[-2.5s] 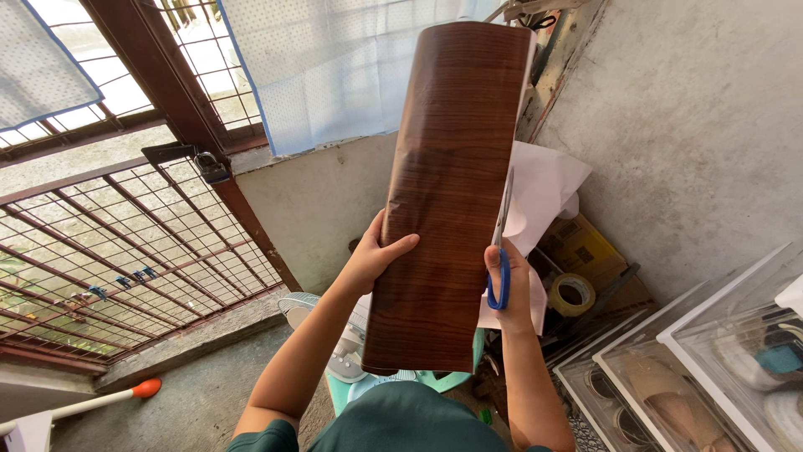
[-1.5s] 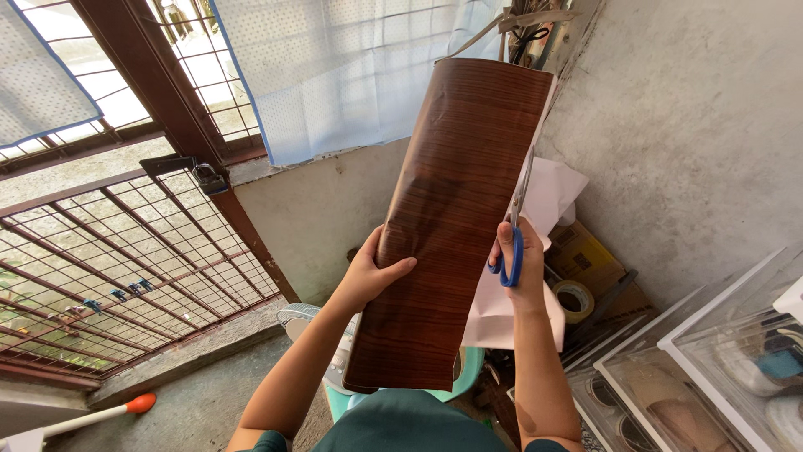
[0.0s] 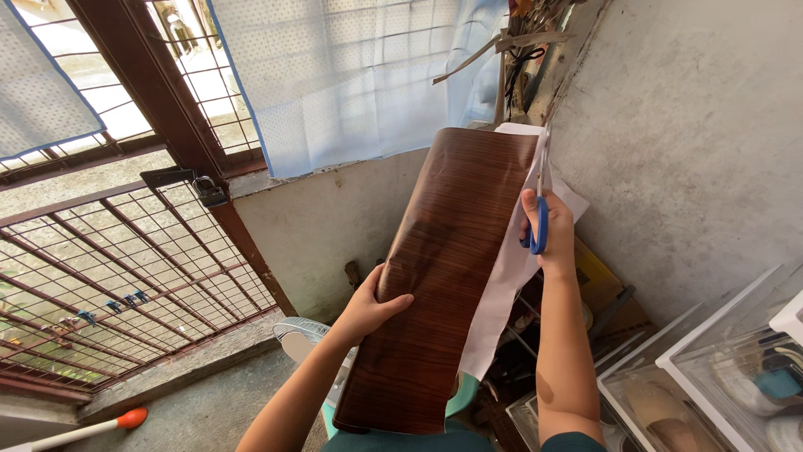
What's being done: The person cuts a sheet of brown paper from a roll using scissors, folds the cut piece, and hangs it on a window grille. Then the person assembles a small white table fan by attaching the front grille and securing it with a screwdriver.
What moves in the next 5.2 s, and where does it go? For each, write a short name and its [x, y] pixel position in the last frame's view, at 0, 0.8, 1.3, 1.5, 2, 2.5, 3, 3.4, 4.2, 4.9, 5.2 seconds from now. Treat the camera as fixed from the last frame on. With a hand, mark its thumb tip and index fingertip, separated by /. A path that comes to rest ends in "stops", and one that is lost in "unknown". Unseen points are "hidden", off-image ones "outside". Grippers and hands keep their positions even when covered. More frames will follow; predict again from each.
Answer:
brown wood-grain paper roll: [433, 270] [419, 228] [530, 271] [540, 306] [515, 323] [514, 338] stops
blue-handled scissors: [538, 201] [506, 267] [573, 282] [571, 299] [535, 307] [546, 292] [581, 297] hidden hidden hidden hidden
paper sheet with pale pink backing: [508, 270] [508, 270] [508, 270] [508, 270] [487, 214] [498, 202] [498, 192] [470, 211] [427, 194] [388, 171] [359, 171]
left hand: [411, 297]/[399, 265] [438, 260]/[426, 244] [477, 281]/[463, 245] [425, 271]/[415, 239] [393, 263]/[364, 226] [387, 241]/[373, 217] [394, 228]/[392, 212] [394, 205]/[402, 191] [325, 183]/[336, 171] [282, 160]/[292, 132] [231, 180]/[250, 147]
right hand: [529, 189]/[526, 210] [466, 274]/[474, 257] [517, 292]/[561, 280] [529, 311]/[569, 306] [504, 325]/[541, 318] [524, 304]/[551, 310] [553, 315]/[581, 315] [547, 241]/[571, 231] [487, 172]/[497, 145] [452, 132]/[460, 117] [419, 90]/[427, 80]

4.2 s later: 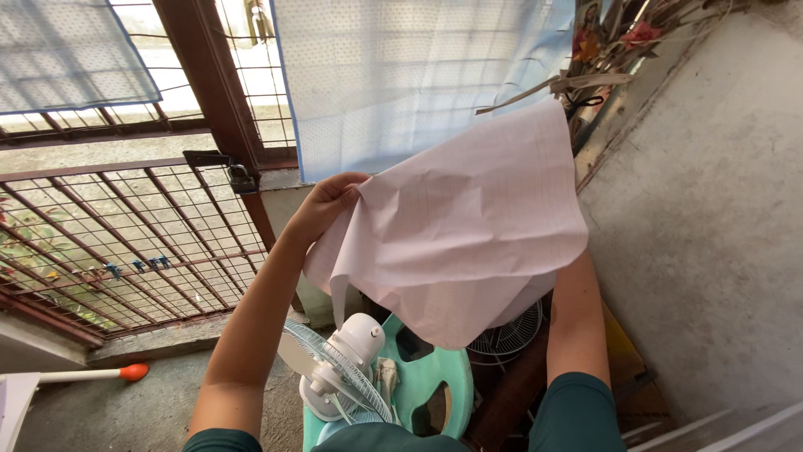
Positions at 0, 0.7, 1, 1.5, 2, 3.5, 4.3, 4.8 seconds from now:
paper sheet with pale pink backing: [458, 226] [431, 193] [406, 186] [359, 191] [380, 188] [504, 226] [453, 208] [444, 197]
left hand: [358, 191]/[372, 182] [320, 161]/[337, 135] [267, 172]/[293, 142] [171, 205]/[200, 168] [207, 188]/[249, 181] [354, 111]/[353, 112] [339, 115]/[335, 106] [315, 89]/[321, 100]
right hand: [527, 209]/[543, 183] [499, 161]/[511, 148] [474, 114]/[484, 105] [433, 95]/[439, 97] [521, 79]/[521, 89] [726, 141]/outside [636, 146]/[652, 134] [634, 151]/[650, 149]

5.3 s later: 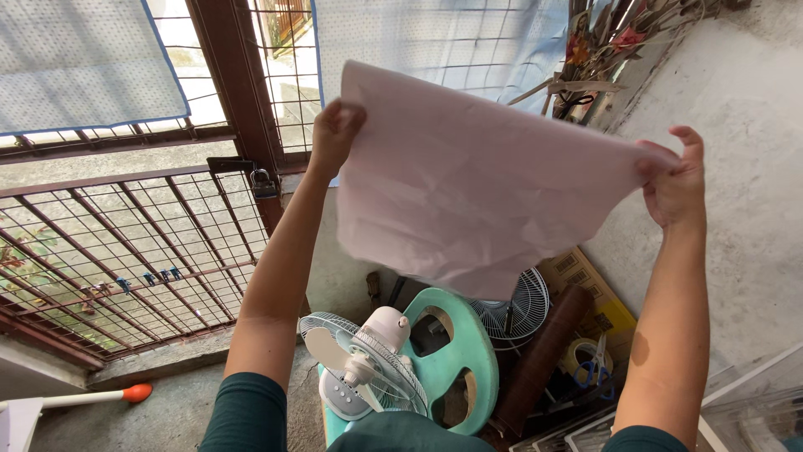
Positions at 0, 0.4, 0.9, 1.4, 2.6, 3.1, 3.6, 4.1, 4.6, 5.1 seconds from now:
paper sheet with pale pink backing: [483, 186] [450, 178] [479, 195] [482, 160] [475, 195] [457, 237] [417, 228] [452, 203] [479, 188] [497, 195]
left hand: [368, 114]/[366, 104] [359, 96]/[354, 88] [372, 208]/[370, 183] [366, 160]/[364, 156] [353, 171]/[357, 170] [336, 158]/[336, 152] [378, 174]/[374, 185] [356, 149]/[366, 114] [417, 233]/[390, 183] [424, 220]/[425, 203]
right hand: [644, 158]/[668, 136] [553, 218]/[557, 196] [612, 145]/[603, 134] [582, 178]/[598, 159] [588, 187]/[589, 181] [577, 198]/[568, 198] [519, 212]/[528, 170] [500, 194]/[500, 189] [532, 189]/[533, 174] [547, 205]/[547, 189]

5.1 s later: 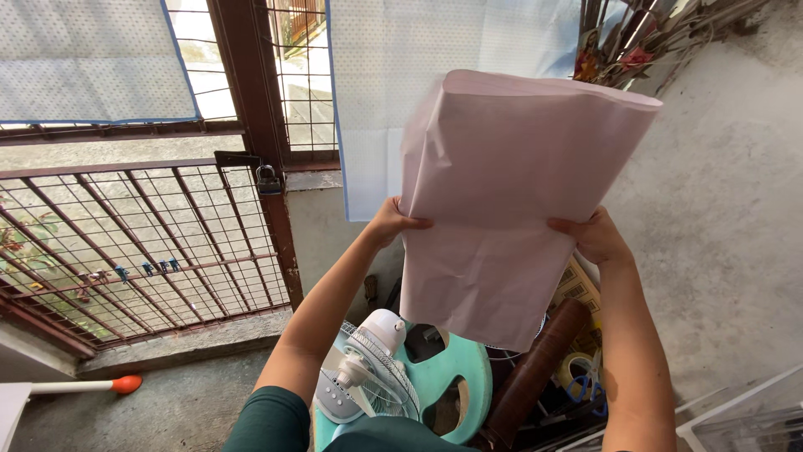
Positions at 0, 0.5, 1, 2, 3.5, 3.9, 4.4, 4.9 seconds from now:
paper sheet with pale pink backing: [502, 207] [487, 267] [465, 254] [479, 226] [471, 242] [471, 241] [457, 251] [455, 221]
left hand: [428, 227]/[429, 210] [404, 203]/[390, 206] [392, 221]/[380, 222] [429, 233]/[432, 213] [405, 237]/[406, 196] [415, 249]/[417, 211] [403, 237]/[404, 231] [410, 225]/[426, 231]
right hand: [550, 221]/[551, 205] [584, 220]/[571, 198] [541, 240]/[540, 220] [517, 238]/[510, 217] [592, 244]/[542, 209] [512, 252]/[512, 232] [511, 266]/[509, 255] [482, 259]/[479, 251]

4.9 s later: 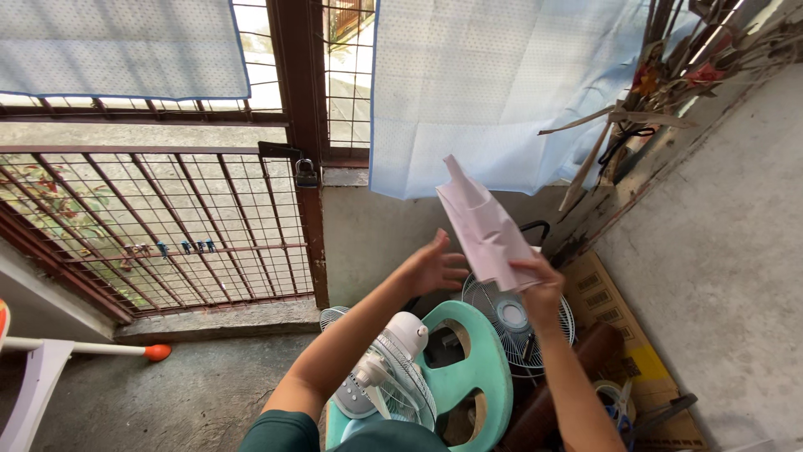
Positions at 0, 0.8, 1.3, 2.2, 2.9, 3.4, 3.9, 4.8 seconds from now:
paper sheet with pale pink backing: [486, 229] [388, 223] [356, 194] [347, 180] [349, 182] [355, 177] [350, 166] [355, 163]
left hand: [438, 228]/[453, 235] [388, 239]/[387, 225] [363, 206]/[349, 181] [343, 191]/[342, 169] [350, 193]/[352, 177] [370, 200]/[346, 169] [362, 197]/[348, 172] [368, 171]/[362, 166]
right hand: [511, 271]/[509, 263] [381, 195]/[393, 184] [350, 165]/[364, 153] [345, 137]/[367, 138] [340, 138]/[350, 138] [357, 146]/[362, 145] [347, 159]/[354, 138] [350, 156]/[358, 139]

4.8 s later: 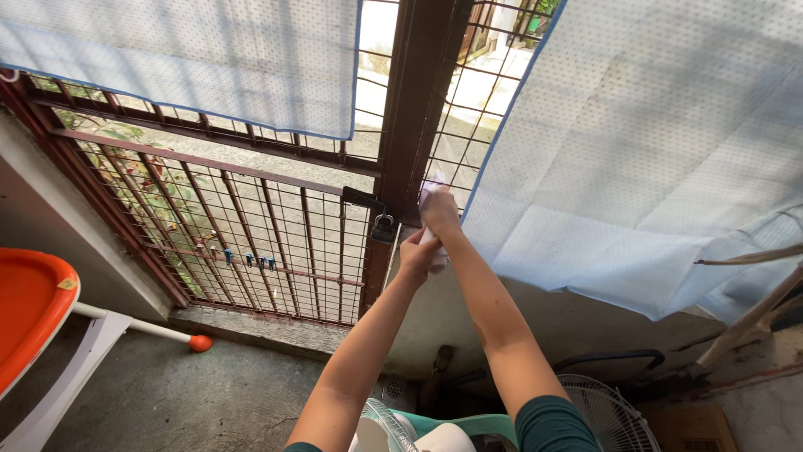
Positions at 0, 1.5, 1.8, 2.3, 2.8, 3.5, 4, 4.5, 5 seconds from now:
paper sheet with pale pink backing: [432, 226] [454, 239] stops
small thin pale stick: hidden hidden hidden hidden hidden [527, 342] [464, 207] [478, 217] [408, 229]
left hand: [444, 237]/[439, 226] outside/[640, 412] outside outside outside [489, 370]/[502, 353] [415, 355]/[419, 336] [412, 355]/[415, 338] [399, 350]/[401, 334]
right hand: [430, 208]/[444, 191] outside outside unknown

